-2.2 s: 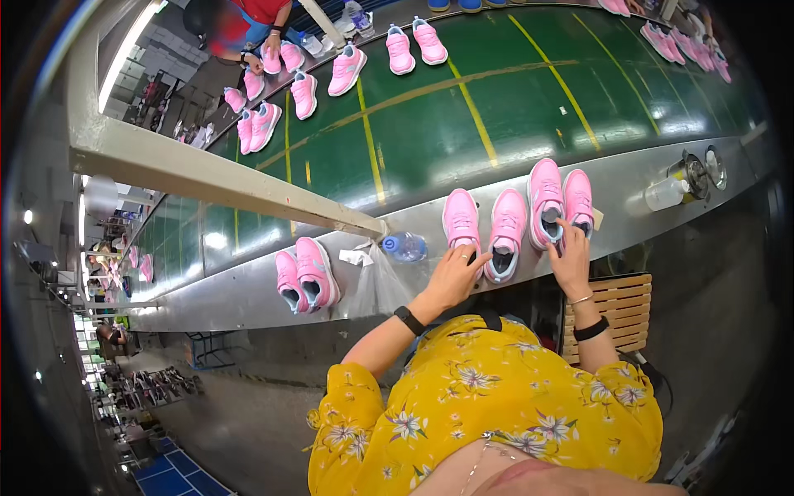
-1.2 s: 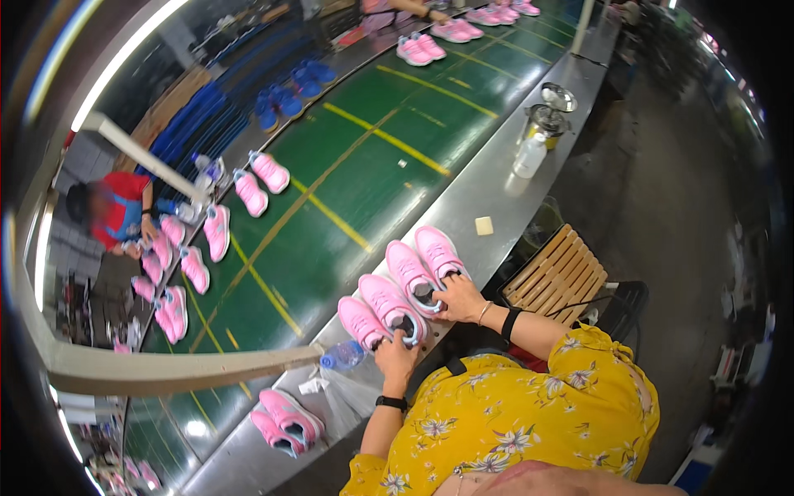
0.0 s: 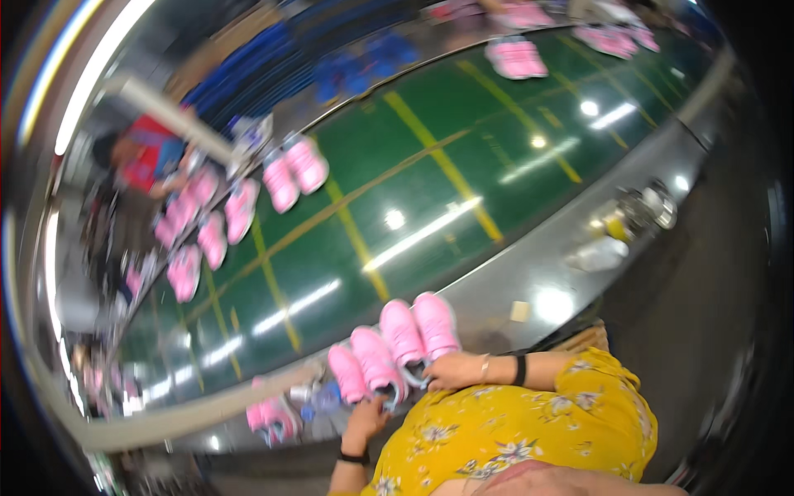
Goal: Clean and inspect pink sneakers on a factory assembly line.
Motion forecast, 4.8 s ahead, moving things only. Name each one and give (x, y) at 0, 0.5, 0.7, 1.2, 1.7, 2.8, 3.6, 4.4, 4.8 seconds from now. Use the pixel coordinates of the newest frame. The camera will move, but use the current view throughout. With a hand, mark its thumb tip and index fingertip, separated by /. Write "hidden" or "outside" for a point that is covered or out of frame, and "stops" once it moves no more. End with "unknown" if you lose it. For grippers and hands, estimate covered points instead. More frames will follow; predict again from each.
pair of pink sneakers: (367, 368) (390, 379) stops
pair of pink sneakers: (419, 332) (441, 320) stops
pair of pink sneakers: (227, 224) (227, 224) (227, 224) (227, 224) (220, 239) (233, 258) (354, 225) (387, 367) (390, 364)
pink sneaker with white sole: (280, 182) (280, 182) (280, 182) (280, 182) (280, 182) (311, 190) (489, 224) (516, 283) (539, 298)
pink sneaker with white sole: (306, 162) (306, 162) (306, 162) (306, 162) (306, 162) (334, 177) (522, 253) (555, 287) (575, 311)
left hand: (390, 412)/(385, 399) (336, 263)/(325, 250) (305, 222)/(287, 212) (253, 205)/(232, 196) (233, 232)/(211, 228) (247, 244)/(222, 244) (369, 218)/(331, 211) (423, 353)/(394, 343) (432, 354)/(400, 332)
right hand: (432, 390)/(429, 380) (431, 262)/(432, 259) (428, 241)/(437, 243) (445, 248)/(452, 251) (452, 246)/(460, 251) (325, 174)/(319, 169) (517, 217)/(511, 202) (548, 260)/(539, 256) (577, 283)/(568, 278)

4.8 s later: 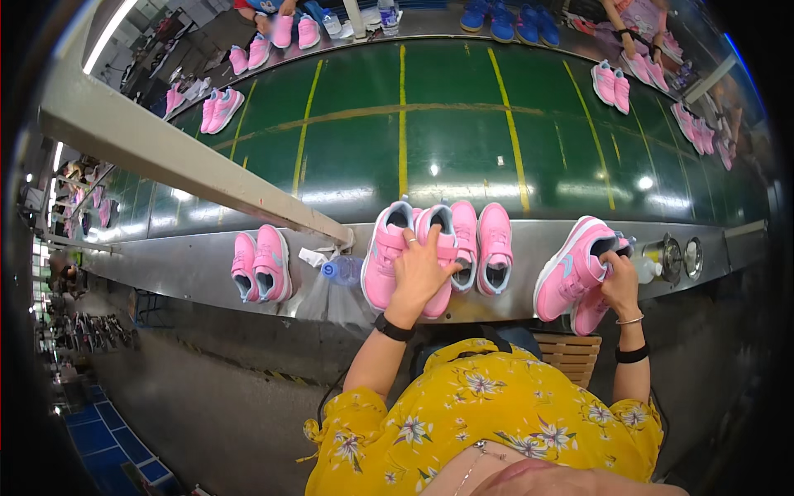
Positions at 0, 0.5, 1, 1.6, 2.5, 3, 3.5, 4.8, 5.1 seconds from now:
pink sneaker with white sole: (572, 267) (567, 274) (560, 237) (569, 267) (542, 235) (548, 257) (546, 256) (554, 258) (547, 259)
pink sneaker with white sole: (595, 298) (596, 300) (592, 248) (571, 217) (547, 204) (544, 244) (544, 245) (553, 247) (577, 294)
small beige square eraser pad: (560, 282) (560, 282) (560, 282) (560, 282) (578, 274) (612, 277) stops
left hand: (455, 268)/(436, 229) (458, 279)/(441, 233) (458, 281)/(440, 240) (548, 250)/(556, 224) (537, 241)/(534, 232) (552, 274)/(531, 278) (551, 275)/(531, 284) (564, 296)/(550, 279) (556, 299)/(542, 270)
right hand: (608, 271)/(603, 261) (604, 273)/(600, 263) (585, 226)/(582, 219) (553, 253)/(553, 251) (570, 287)/(579, 274) (623, 289)/(647, 280) (635, 276)/(656, 269) (693, 256)/(700, 249) (690, 255)/(696, 249)

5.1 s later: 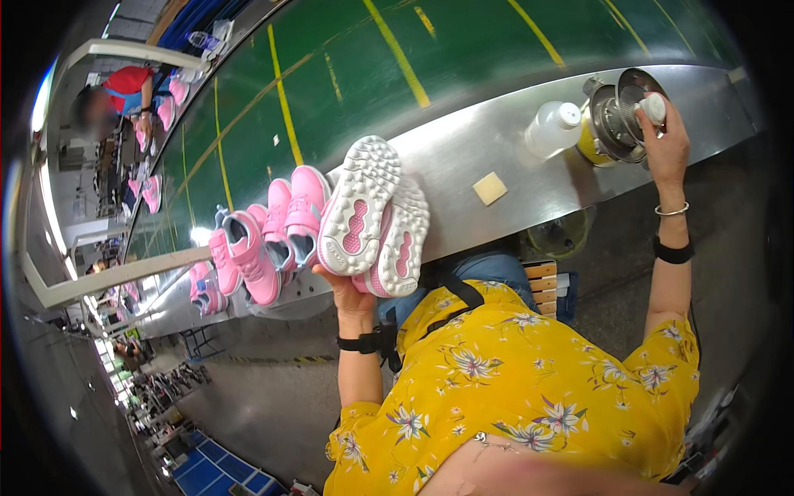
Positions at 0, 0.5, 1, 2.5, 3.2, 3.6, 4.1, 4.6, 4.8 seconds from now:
pink sneaker with white sole: (360, 205) (352, 222) (354, 226) (360, 227) (358, 227) (364, 224) (362, 225) (358, 228) (360, 221)
pink sneaker with white sole: (399, 238) (397, 240) (407, 229) (406, 250) (406, 255) (410, 250) (411, 252) (410, 257) (410, 260)
white cloth-wrapped brush: (653, 110) (671, 106) (361, 311) (418, 257) (395, 185) (401, 157) (368, 151) (352, 211) (352, 233)
left hand: (315, 267)/(342, 224) (324, 273)/(356, 236) (361, 275)/(363, 253) (335, 280)/(366, 246) (336, 278)/(367, 244) (337, 279)/(372, 244) (338, 276)/(373, 242) (338, 275)/(366, 244) (343, 272)/(368, 241)
right hand: (641, 107)/(653, 93) (656, 104)/(664, 90) (366, 301)/(346, 294) (412, 258)/(400, 249) (384, 202)/(380, 186) (390, 176)/(386, 161) (356, 175)/(353, 160) (348, 226)/(332, 216) (355, 234)/(336, 227)

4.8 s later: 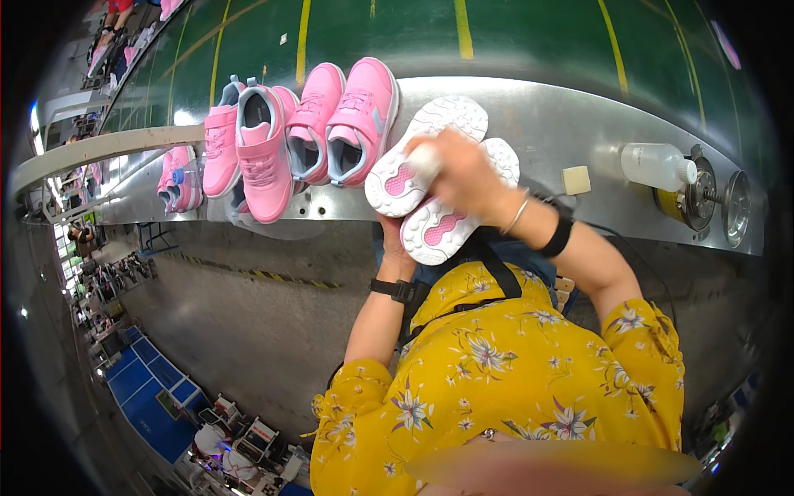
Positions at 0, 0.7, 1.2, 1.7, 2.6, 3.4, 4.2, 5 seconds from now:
pink sneaker with white sole: (419, 151) (433, 150) (497, 136) (509, 135) stops
pink sneaker with white sole: (453, 213) (462, 198) (434, 128) (453, 138) stops
white cloth-wrapped brush: (422, 165) (564, 137) (735, 204) hidden hidden hidden (732, 211) (732, 211)
white cleaning cloth: hidden hidden hidden hidden (213, 162) (229, 245) (456, 269) (567, 184)
left hand: (378, 205)/(410, 175) (368, 193)/(407, 161) (494, 204)/(483, 180) (455, 196)/(452, 183) (221, 151)/(221, 158) (216, 244)/(221, 239) (422, 282)/(418, 256) (455, 194)/(443, 178)
right hand: (428, 168)/(415, 151) (546, 141)/(560, 122) (735, 197)/(745, 198) unknown

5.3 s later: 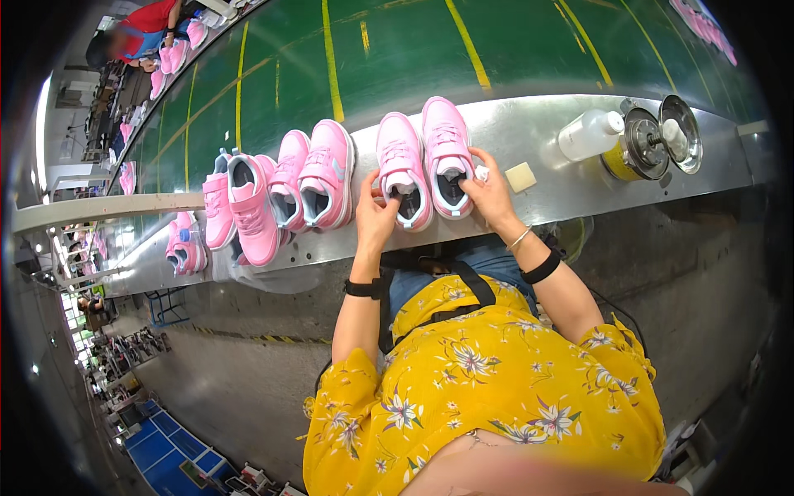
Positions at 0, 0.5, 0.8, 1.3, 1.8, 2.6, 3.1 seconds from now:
pink sneaker with white sole: (448, 156) (466, 173) (467, 171) (469, 170) (472, 146) stops
pink sneaker with white sole: (403, 170) (412, 184) (413, 183) (414, 183) (420, 197) (412, 192) (413, 180)
white cleaning cloth: (481, 175) (499, 229) (501, 229) (502, 228) (542, 179) (606, 132) (612, 130)
left hand: (397, 198)/(377, 174) (408, 211)/(410, 195) (412, 211)/(411, 198) (411, 210)/(412, 196) (409, 222)/(407, 204) (404, 219)/(403, 205) (405, 211)/(388, 180)
right hand: (464, 181)/(468, 158) (486, 187)/(472, 182) (490, 186)/(474, 179) (494, 183)/(477, 179) (534, 171)/(532, 145) (614, 130)/(613, 117) (600, 127)/(615, 117)

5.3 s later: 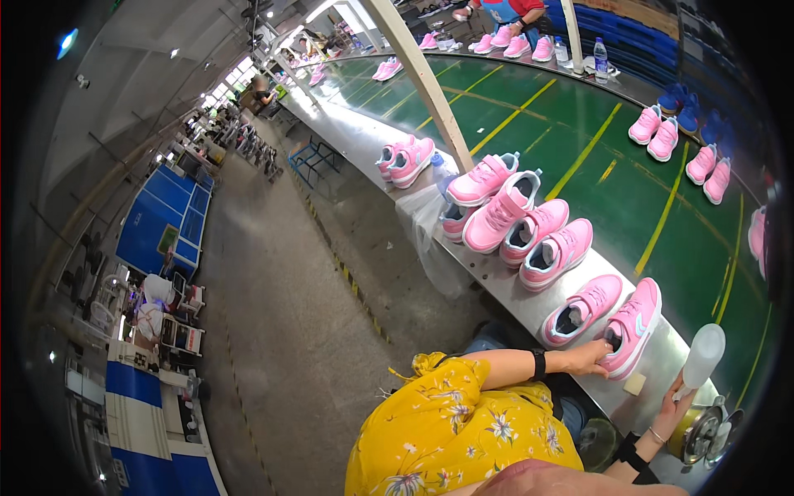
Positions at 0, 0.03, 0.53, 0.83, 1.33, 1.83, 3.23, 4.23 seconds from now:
translucent white plastic bottle: (702, 357) (702, 357) (701, 382) (696, 396) (694, 393) (685, 395) (697, 385) (697, 385)
white cleaning cloth: (681, 392) (681, 391) (722, 395) (712, 398) (709, 397) (698, 402) (636, 325) hidden
left hand: (602, 378)/(609, 354) (601, 377)/(609, 353) (602, 378)/(611, 354) (601, 379)/(610, 354) (597, 377)/(604, 352) (594, 379)/(605, 357) (594, 378)/(600, 362) (613, 385)/(612, 370)
right hand: (688, 385)/(691, 372) (689, 384)/(691, 371) (721, 385)/(729, 385) (713, 388)/(722, 387) (709, 387)/(719, 384) (697, 394)/(706, 392) (636, 324)/(641, 319) (653, 300)/(655, 296)

